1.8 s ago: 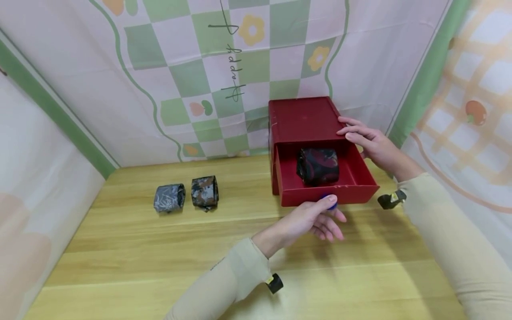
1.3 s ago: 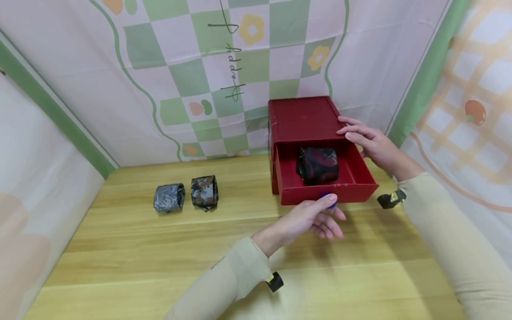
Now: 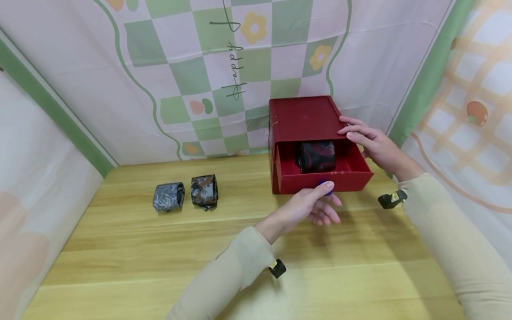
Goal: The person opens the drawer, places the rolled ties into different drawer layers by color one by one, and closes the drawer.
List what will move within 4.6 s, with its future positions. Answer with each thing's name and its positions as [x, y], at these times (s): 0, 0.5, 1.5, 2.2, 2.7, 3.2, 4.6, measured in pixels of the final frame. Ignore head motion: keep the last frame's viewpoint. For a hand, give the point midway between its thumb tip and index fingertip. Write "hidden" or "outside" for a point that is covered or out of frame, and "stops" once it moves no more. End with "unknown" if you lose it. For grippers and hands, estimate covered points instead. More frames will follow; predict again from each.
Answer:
red drawer with blue knob: [324, 171] [324, 170] [319, 160] [313, 151] stops
left hand: [348, 196] [348, 193] [341, 176] [335, 162] [334, 159] [333, 159] [326, 168]

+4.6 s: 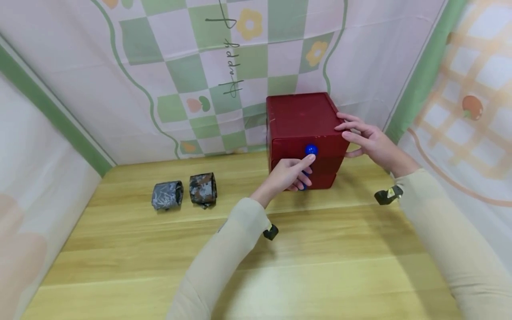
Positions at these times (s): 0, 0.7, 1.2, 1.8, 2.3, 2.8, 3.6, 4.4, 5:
left hand: [323, 165] [320, 179] [323, 175] stops

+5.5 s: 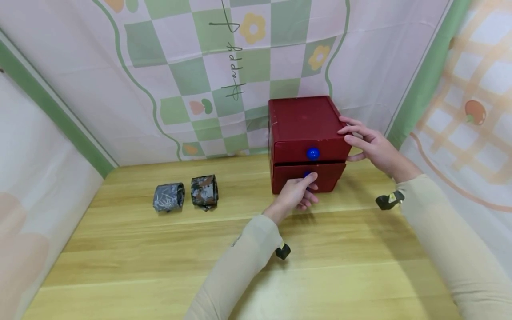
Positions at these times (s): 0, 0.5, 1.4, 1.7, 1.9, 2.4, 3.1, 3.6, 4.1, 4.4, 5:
red drawer with blue knob: [310, 173] [310, 174] [311, 177] [311, 177] [311, 177] [311, 177] [313, 179] [314, 182] [315, 184] [316, 186] [318, 189]
left hand: [328, 182] [328, 184] [329, 190] [330, 190] [330, 190] [330, 191] [333, 196] [333, 202] [334, 208] [335, 212] [338, 220]

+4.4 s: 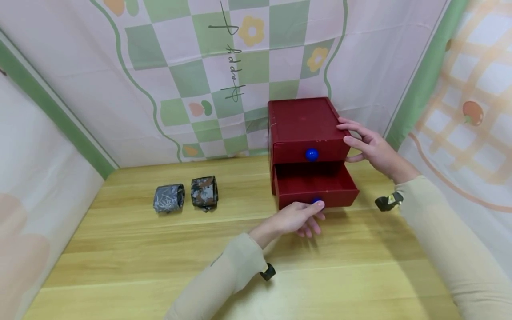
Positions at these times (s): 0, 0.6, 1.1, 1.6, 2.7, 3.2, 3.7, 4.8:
red drawer with blue knob: [315, 187] [317, 190] [318, 193] [319, 196] stops
left hand: [334, 213] [337, 220] [338, 226] [340, 234] [340, 238] [339, 238] [339, 237] [338, 241]

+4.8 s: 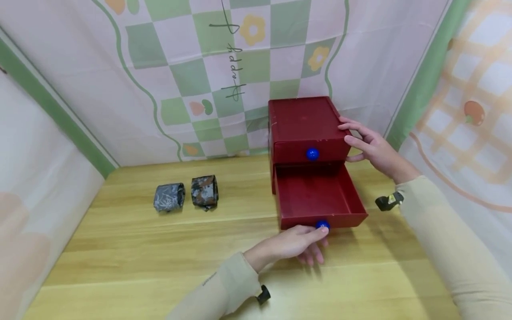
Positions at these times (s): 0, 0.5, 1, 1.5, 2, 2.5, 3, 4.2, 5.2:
left hand: [338, 241] [331, 248] [317, 234] [278, 208] [234, 179] [209, 179] [205, 179] [211, 184] [212, 183]

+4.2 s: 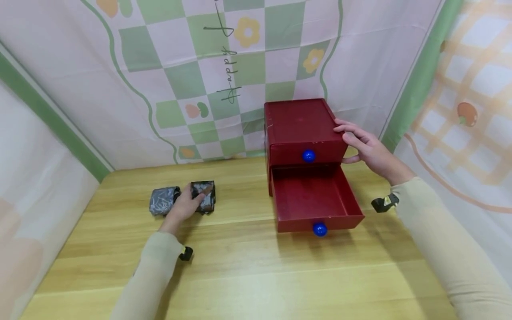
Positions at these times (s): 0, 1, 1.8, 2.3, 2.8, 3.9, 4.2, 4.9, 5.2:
rolled brown and gray floral tie: [202, 196] [203, 196] [204, 197] [204, 197] [204, 196] [209, 196] [209, 196] [212, 196] [217, 195]
left hand: [207, 186] [209, 185] [211, 186] [212, 187] [210, 186] [214, 184] [216, 183] [218, 183] [224, 182]

